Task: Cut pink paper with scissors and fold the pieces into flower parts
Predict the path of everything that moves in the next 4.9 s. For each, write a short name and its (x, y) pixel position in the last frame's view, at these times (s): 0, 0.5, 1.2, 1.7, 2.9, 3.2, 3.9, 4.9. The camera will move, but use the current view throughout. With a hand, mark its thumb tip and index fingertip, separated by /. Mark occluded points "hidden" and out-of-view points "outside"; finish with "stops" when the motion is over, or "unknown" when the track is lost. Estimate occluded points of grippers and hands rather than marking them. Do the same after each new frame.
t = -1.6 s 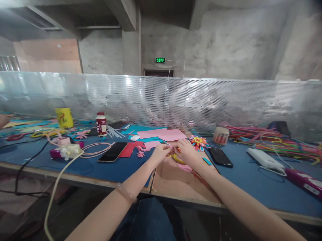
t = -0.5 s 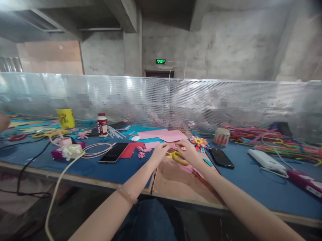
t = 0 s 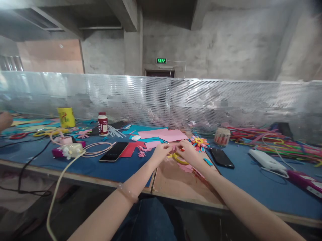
right hand: (177, 148)/(177, 151) (176, 147)/(175, 150) (177, 148)/(176, 150) (175, 152)/(171, 148) (177, 146)/(176, 148) stops

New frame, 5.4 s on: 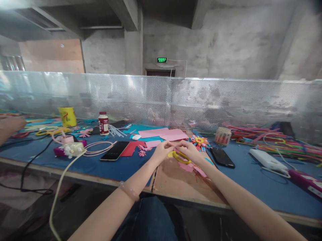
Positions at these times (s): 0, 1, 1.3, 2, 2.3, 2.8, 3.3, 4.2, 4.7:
small folded pink paper piece: (175, 145) (174, 145) (174, 146) (173, 147) (173, 147) (172, 147) (142, 141) (140, 146) (139, 150)
left hand: (174, 147)/(174, 148) (178, 148)/(175, 145) (177, 148)/(173, 145) (176, 150)/(172, 143) (174, 148)/(168, 139) (173, 148)/(168, 140) (145, 139)/(145, 139) unknown

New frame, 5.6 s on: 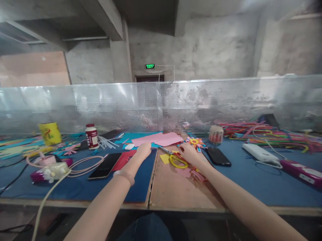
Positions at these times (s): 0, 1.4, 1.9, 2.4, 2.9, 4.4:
short pink paper strip: (153, 145) (175, 147) stops
left hand: (153, 149)/(154, 146) (174, 145)/(173, 143) (177, 146)/(174, 145) (176, 145)/(173, 143) stops

